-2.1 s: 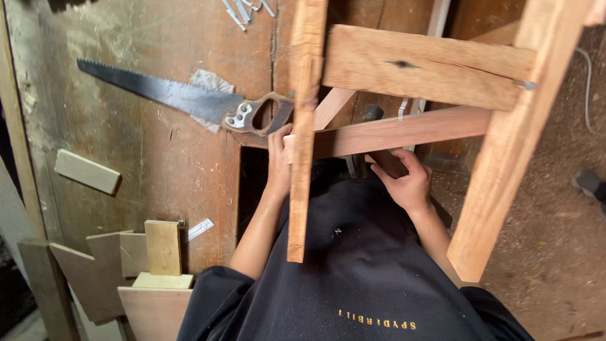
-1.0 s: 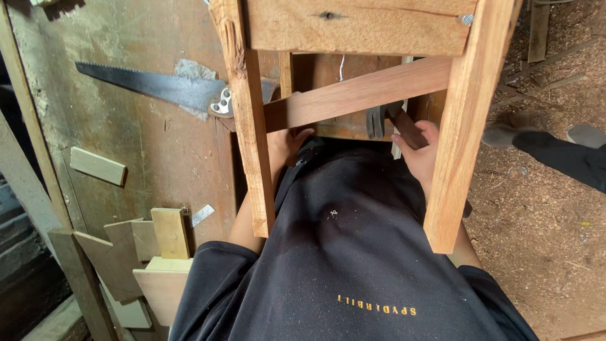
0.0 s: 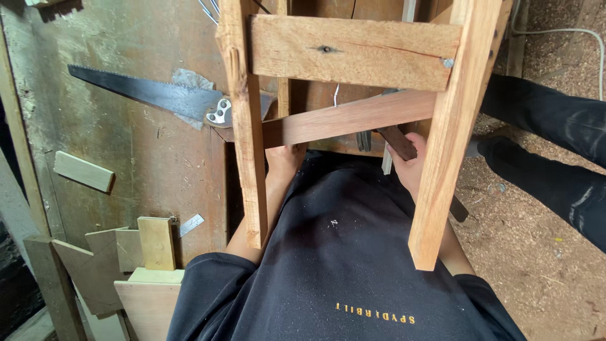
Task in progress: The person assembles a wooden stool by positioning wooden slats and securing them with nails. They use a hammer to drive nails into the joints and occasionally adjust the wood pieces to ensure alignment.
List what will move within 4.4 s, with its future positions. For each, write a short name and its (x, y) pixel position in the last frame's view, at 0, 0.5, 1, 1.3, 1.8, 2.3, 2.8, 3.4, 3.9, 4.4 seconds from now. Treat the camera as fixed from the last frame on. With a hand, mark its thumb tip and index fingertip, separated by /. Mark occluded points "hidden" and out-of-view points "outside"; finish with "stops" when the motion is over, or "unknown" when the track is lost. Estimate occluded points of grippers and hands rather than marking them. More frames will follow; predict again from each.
claw hammer with dark wooden handle: (400, 144) (407, 137) (408, 138) (407, 140) (376, 148) (363, 147) (351, 138) (314, 109) (351, 125) (345, 138)
thin pinkish wooden slat: hidden (371, 99) (370, 99) (370, 98) (358, 101) (348, 104) (350, 105) (336, 120) stops
small steel nail: hidden hidden hidden hidden hidden hidden hidden (217, 11) (237, 29) hidden
left hand: (306, 135)/(299, 128) (310, 141)/(297, 133) (292, 123)/(276, 104) (283, 123)/(270, 109) (294, 123)/(265, 97) (287, 117)/(268, 93) (290, 119)/(261, 83) (227, 18)/(215, 8) (243, 39)/(239, 35) (273, 130)/(265, 123)
right hand: (388, 146)/(403, 139) (399, 144)/(402, 145) (400, 145)/(402, 145) (398, 144)/(399, 149) (370, 153)/(376, 147) (357, 152)/(364, 141) (343, 141)/(347, 127) (336, 119)/(340, 115) (337, 125)/(345, 115) (336, 143)/(341, 134)

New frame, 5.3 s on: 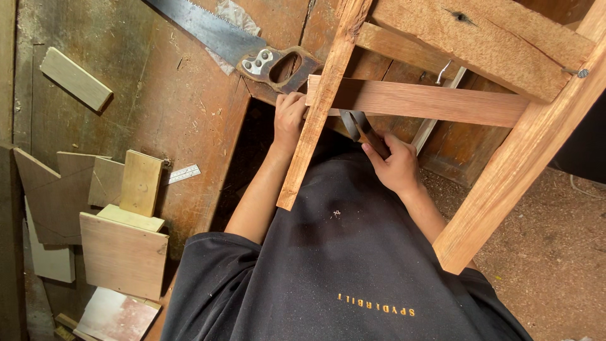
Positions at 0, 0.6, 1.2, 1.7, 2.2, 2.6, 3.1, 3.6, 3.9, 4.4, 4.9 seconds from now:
claw hammer with dark wooden handle: (373, 140) (364, 141) (359, 146) (389, 142) (396, 141) (400, 142) (369, 156) (384, 149) (364, 136) (382, 163) (378, 155)
thin pinkish wooden slat: (369, 114) (369, 114) (369, 114) (369, 114) (393, 111) (387, 106) (387, 105) (384, 105) (389, 103) (388, 105) (385, 101)
left hand: (320, 112)/(314, 97) (320, 110)/(309, 105) (320, 111)/(311, 106) (330, 130)/(315, 118) (348, 138)/(350, 113) (343, 139)/(351, 113) (342, 138)/(344, 127) (335, 135)/(343, 120) (342, 136)/(344, 127) (347, 135)/(349, 125) (348, 137)/(350, 126)
right hand: (365, 145)/(375, 135) (360, 147)/(367, 140) (357, 151)/(366, 142) (385, 149)/(391, 135) (391, 148)/(396, 142) (394, 151)/(400, 147) (364, 151)/(370, 139) (379, 157)/(380, 146) (370, 148)/(373, 138) (369, 167)/(369, 156) (371, 164)/(375, 152)

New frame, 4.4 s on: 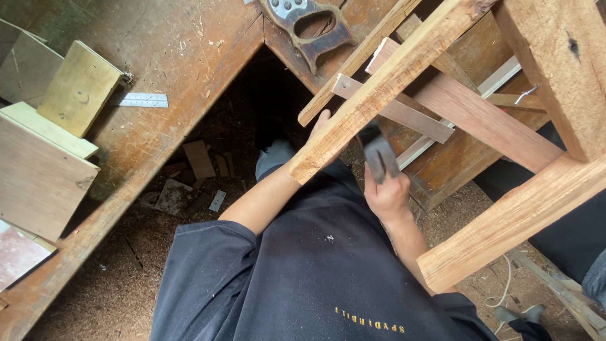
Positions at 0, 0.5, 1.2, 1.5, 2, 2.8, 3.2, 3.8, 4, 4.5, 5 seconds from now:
claw hammer with dark wooden handle: (381, 166) (378, 156) (374, 173) (358, 165) (349, 171) (329, 147) (356, 188) (389, 165) (381, 149) (388, 128) (386, 122)
thin pinkish wooden slat: (396, 111) (400, 105) (430, 117) (439, 112) (456, 103) hidden hidden (412, 113) (402, 112) (397, 105) (390, 104)
left hand: (346, 125)/(351, 117) (348, 128)/(354, 118) (379, 82)/(386, 57) (383, 71)/(399, 69) (376, 77)/(388, 94) (372, 78)/(383, 90) (378, 84)/(394, 80) (392, 143)/(409, 113) (392, 137)/(411, 111) (396, 141)/(404, 110) (386, 139)/(395, 116)
right hand: (366, 165)/(370, 154) (368, 163)/(376, 152) (363, 179)/(366, 173) (349, 168)/(354, 161) (338, 158)/(343, 154) (327, 147)/(334, 145) (355, 182)/(365, 178) (401, 174)/(406, 155) (396, 158)/(395, 136) (395, 130)/(395, 109) (389, 126)/(390, 106)

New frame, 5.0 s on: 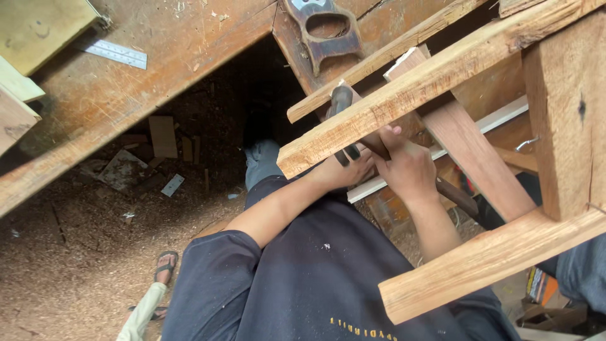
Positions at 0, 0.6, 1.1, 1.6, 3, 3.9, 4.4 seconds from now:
claw hammer with dark wooden handle: (373, 142) (402, 160) (361, 176) (332, 166) (322, 176) (322, 162) (335, 189)
thin pinkish wooden slat: (383, 125) (378, 127) (398, 136) hidden hidden hidden hidden
left hand: (367, 159)/(380, 138) (367, 161)/(389, 141) (368, 90)/(378, 86) (378, 99)/(369, 105) (369, 109)/(373, 113) (360, 109)/(369, 115) (368, 102)/(382, 96)
right hand: (375, 147)/(381, 127) (392, 170)/(388, 164) (351, 187)/(362, 169) (322, 169)/(339, 165) (312, 174)/(322, 168) (316, 169)/(335, 159) (329, 194)/(344, 187)

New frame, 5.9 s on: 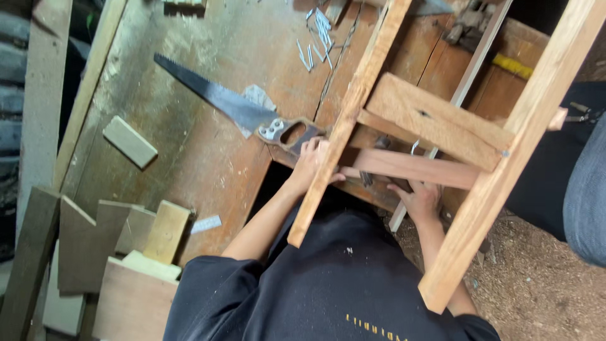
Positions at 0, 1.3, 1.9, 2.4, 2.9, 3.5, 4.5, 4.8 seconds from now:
claw hammer with dark wooden handle: (390, 177) (360, 188) (361, 166) (350, 178) (347, 185) (368, 184) (446, 217) (452, 211)
small steel nail: hidden hidden hidden hidden (330, 47) (326, 110) hidden hidden
left hand: (342, 179)/(335, 147) (314, 82)/(312, 73) (330, 54)/(328, 41) (325, 44)/(324, 40) (326, 55)/(326, 48) (324, 112)/(323, 106) (407, 176)/(410, 170) (403, 172)/(403, 164)
right hand: (389, 186)/(404, 171) (365, 185)/(381, 163) (366, 180)/(368, 172) (374, 188)/(373, 175) (376, 194)/(376, 182) (383, 197)/(384, 186) (436, 217)/(436, 213) (440, 210)/(445, 204)

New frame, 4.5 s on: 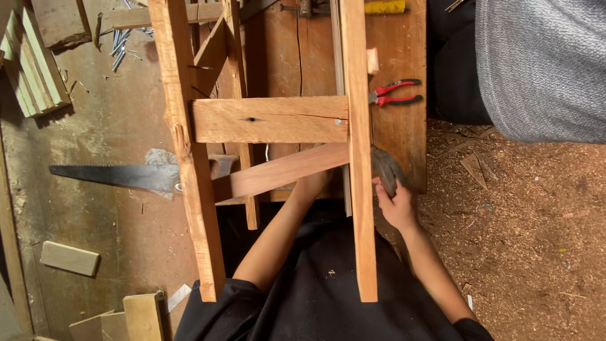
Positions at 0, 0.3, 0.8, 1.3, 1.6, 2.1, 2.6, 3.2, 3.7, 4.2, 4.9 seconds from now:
claw hammer with dark wooden handle: (386, 178) (388, 170) (395, 171) (389, 170) (388, 168) (386, 172) (387, 174) (388, 165) (383, 172) (392, 164) (390, 171)
left hand: (334, 157)/(335, 149) (330, 154)/(327, 146) (332, 145)/(336, 144) (329, 146)/(330, 146) (338, 142)/(339, 142) (339, 137)/(339, 137) (347, 110)/(346, 109) (347, 131)/(345, 129) (344, 134)/(342, 130) (347, 140)/(345, 137) (346, 142)/(344, 138)
right hand: (377, 183)/(376, 179) (376, 175)/(379, 167) (381, 177)/(385, 174) (376, 173)/(379, 172) (376, 172)/(379, 163) (374, 175)/(378, 169) (379, 182)/(384, 161) (385, 176)/(384, 166) (378, 180)/(381, 165) (383, 174)/(389, 158) (382, 179)/(385, 168)

